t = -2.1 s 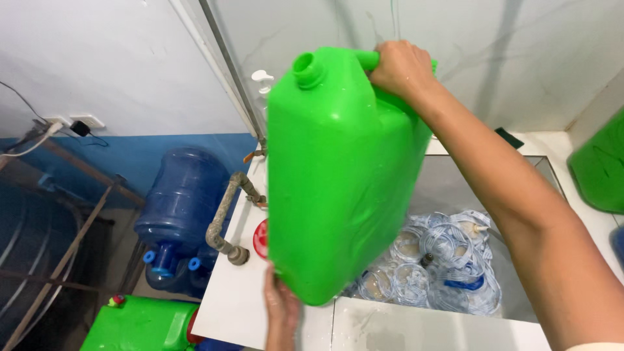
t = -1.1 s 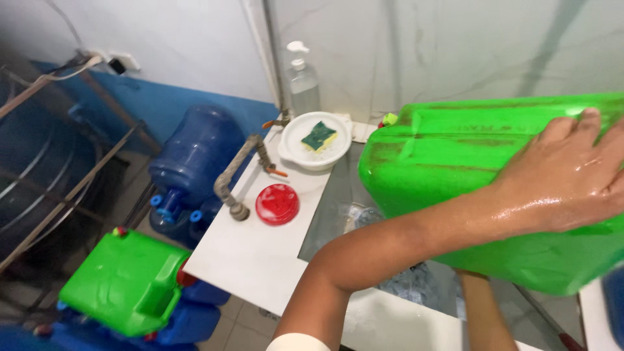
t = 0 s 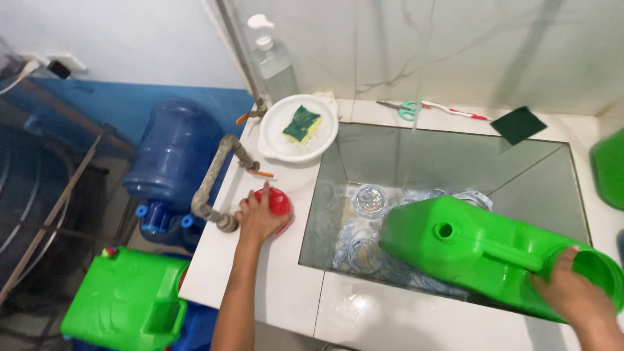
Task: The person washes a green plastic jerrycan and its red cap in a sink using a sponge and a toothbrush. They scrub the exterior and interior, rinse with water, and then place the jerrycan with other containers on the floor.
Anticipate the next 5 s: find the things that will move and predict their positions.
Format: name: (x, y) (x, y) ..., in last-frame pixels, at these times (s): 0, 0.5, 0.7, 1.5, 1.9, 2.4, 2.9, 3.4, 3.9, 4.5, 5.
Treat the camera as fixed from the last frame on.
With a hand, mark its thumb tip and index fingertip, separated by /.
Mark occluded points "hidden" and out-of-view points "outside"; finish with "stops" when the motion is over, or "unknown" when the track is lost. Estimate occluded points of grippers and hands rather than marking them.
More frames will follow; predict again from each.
large red screw lid: (273, 207) (388, 157) (414, 150) (425, 128) (415, 136) (425, 144) (425, 122) (418, 146) (417, 115) (442, 118) (440, 116)
small red cap: hidden (297, 201) (297, 201) (297, 201) (297, 201) (297, 201) (297, 201) (297, 201) (297, 201) (297, 201) (353, 172)
left hand: (291, 219)/(265, 183) (368, 143)/(395, 140) (386, 137)/(402, 135) (418, 143)/(417, 138) (402, 168)/(409, 161) (407, 124)/(416, 125) (411, 156)/(419, 148) (406, 133)/(408, 136) (413, 144)/(411, 135) (335, 190)/(330, 180) (314, 198)/(312, 190)
right hand: (536, 279)/(578, 249) (427, 107)/(420, 115) (425, 103)/(420, 111) (425, 98)/(420, 104) (424, 101)/(425, 110) (423, 99)/(419, 106) (421, 99)/(417, 106) (425, 101)/(419, 107) (422, 115)/(418, 112) (431, 154)/(421, 145) (435, 157)/(421, 143)

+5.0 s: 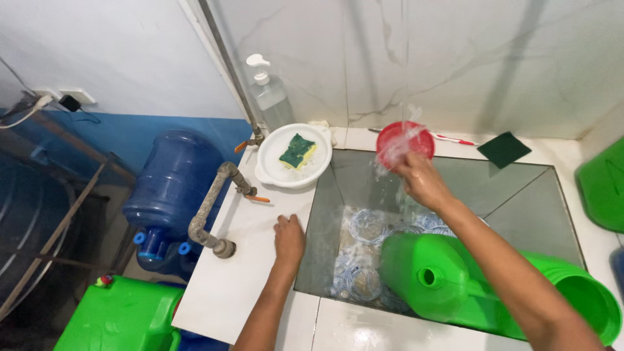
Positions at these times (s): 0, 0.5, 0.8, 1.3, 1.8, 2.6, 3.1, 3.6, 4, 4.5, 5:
large red screw lid: (405, 146) (407, 150) (462, 151) (472, 186) (468, 191) (469, 193) (472, 195) (472, 195) (467, 191) stops
small red cap: (335, 199) (381, 172) (406, 159) (405, 157) (400, 153) (415, 246) (424, 269) stops
left hand: (298, 227)/(296, 219) (387, 154)/(392, 151) (405, 153)/(408, 150) (404, 148)/(407, 154) (401, 152)/(401, 148) (416, 244)/(419, 241) (434, 260)/(412, 269) (438, 277)/(418, 261) (434, 280)/(424, 266) (438, 281)/(442, 270) (432, 268)/(419, 270)
right hand: (409, 184)/(395, 171) (410, 181)/(401, 169) (499, 148)/(483, 139) (507, 189)/(495, 182) (501, 197)/(490, 188) (498, 195)/(488, 184) (500, 196)/(490, 185) (501, 197)/(490, 186) (495, 193)/(487, 184) (495, 192)/(487, 183) (500, 193)/(484, 180)

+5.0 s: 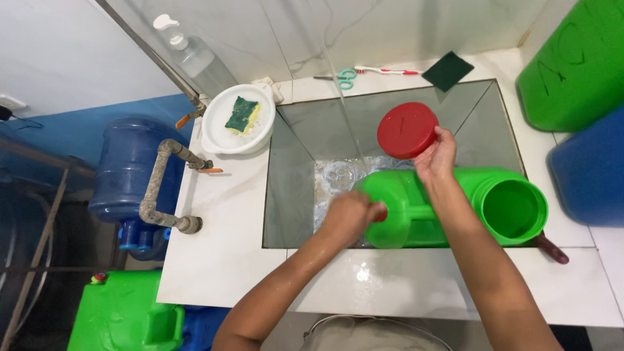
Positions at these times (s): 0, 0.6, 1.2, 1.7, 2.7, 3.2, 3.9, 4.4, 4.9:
green jerrycan with yellow spigot: (439, 208) (439, 208) (439, 208) (439, 208) (389, 194) (371, 202) (400, 190) (417, 195) (411, 171)
large red screw lid: (408, 130) (368, 157) (352, 125) (339, 93) (338, 80) (338, 78) (398, 141) (372, 169) (221, 188)
small red cap: (379, 213) (389, 219) (389, 219) (389, 219) (318, 200) (297, 176) (336, 190) (373, 227) hidden
left hand: (380, 213)/(371, 218) (333, 171)/(330, 166) (344, 106)/(349, 106) (337, 128)/(347, 119) (376, 194)/(368, 181) (338, 201)/(335, 187) (387, 146)/(369, 133) (347, 165)/(351, 149) (202, 189)/(211, 177)
right hand: (439, 128)/(424, 118) (386, 127)/(376, 128) (339, 87)/(336, 95) (359, 122)/(345, 107) (352, 117)/(335, 112) (353, 118)/(336, 114) (422, 120)/(418, 118) (425, 178)/(450, 136) (451, 98)/(483, 96)

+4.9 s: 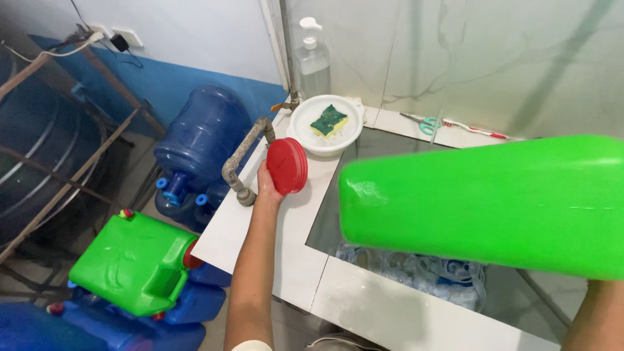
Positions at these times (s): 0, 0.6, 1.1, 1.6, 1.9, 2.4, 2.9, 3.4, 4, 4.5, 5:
green jerrycan with yellow spigot: (487, 205) (520, 197) (521, 187) (518, 191) (523, 188) (520, 178) (520, 175) (524, 167) (545, 164) (515, 161) (491, 213)
large red screw lid: (287, 166) (287, 154) (266, 140) (290, 166) (288, 164) (290, 164) (293, 168) (304, 182) (342, 123) (314, 126) (388, 147)
small red cap: hidden hidden hidden hidden hidden hidden hidden hidden hidden outside (426, 204)
left hand: (270, 160)/(282, 152) (270, 147)/(283, 140) (249, 133)/(262, 124) (276, 139)/(264, 127) (272, 138)/(259, 128) (275, 138)/(262, 128) (276, 141)/(259, 131) (297, 152)/(283, 144) (357, 128)/(356, 122) (311, 117)/(291, 100) (384, 121)/(381, 128)
right hand: (546, 154)/(574, 162) (475, 190)/(464, 195) (461, 189)/(450, 191) (458, 190)/(449, 191) (458, 191)/(450, 191) (457, 191)/(451, 190) (455, 191)/(450, 187) (455, 188)/(452, 184) (471, 187)/(471, 180) (545, 191)/(548, 183) (500, 207)/(504, 188)

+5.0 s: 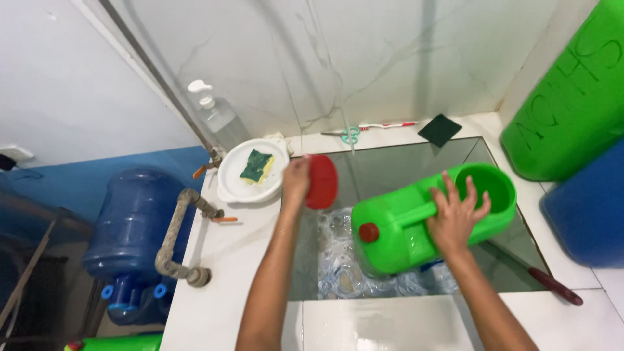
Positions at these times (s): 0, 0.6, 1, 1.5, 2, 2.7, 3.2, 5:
green jerrycan with yellow spigot: (429, 219) (422, 224) (425, 235) (423, 245) (416, 231) (385, 239) (359, 232) outside
large red screw lid: (320, 181) (348, 172) (412, 176) (439, 185) (459, 203) (400, 190) (323, 186) outside
small red cap: (369, 232) (357, 241) (365, 257) (358, 249) (352, 243) (322, 264) (318, 282) outside
left hand: (305, 159)/(307, 165) (359, 179)/(356, 175) (383, 171)/(397, 169) (429, 220)/(399, 192) (416, 235)/(408, 222) (375, 229)/(361, 222) (328, 219)/(318, 222) outside
right hand: (436, 210)/(431, 191) (423, 226)/(429, 194) (406, 210)/(445, 170) (431, 207)/(465, 177) (436, 221)/(435, 187) (407, 170)/(401, 163) (348, 157)/(347, 162) (295, 237)/(292, 238)

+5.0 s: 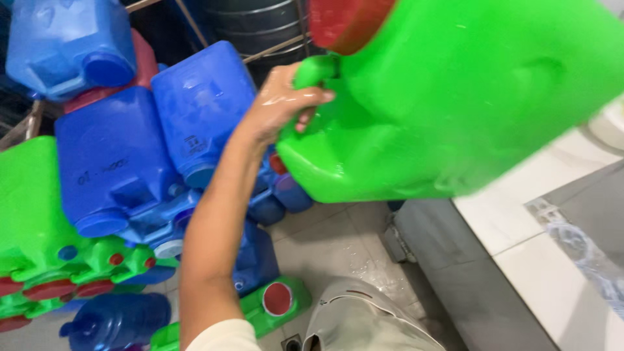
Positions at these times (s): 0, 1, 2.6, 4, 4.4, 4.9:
green jerrycan with yellow spigot: (439, 98) (320, 53) (272, 144) stops
large red screw lid: (349, 21) (380, 92) hidden hidden (394, 96) (394, 96)
small red cap: (278, 164) hidden hidden (327, 121) stops
green jerrycan with red lid and small blue cap: (167, 339) (167, 339) (167, 339) (245, 317) (306, 267) (331, 213)
green jerrycan with white-rimmed red lid: (271, 307) (271, 307) (271, 307) (317, 264) (358, 220) (371, 205)
left hand: (327, 98)/(324, 93) (360, 120)/(354, 126) (213, 322)/(214, 313) (254, 326)/(252, 318) (308, 265)/(301, 262) (301, 226)/(287, 220)
right hand: (621, 185)/(606, 183) (423, 149)/(420, 136) unknown

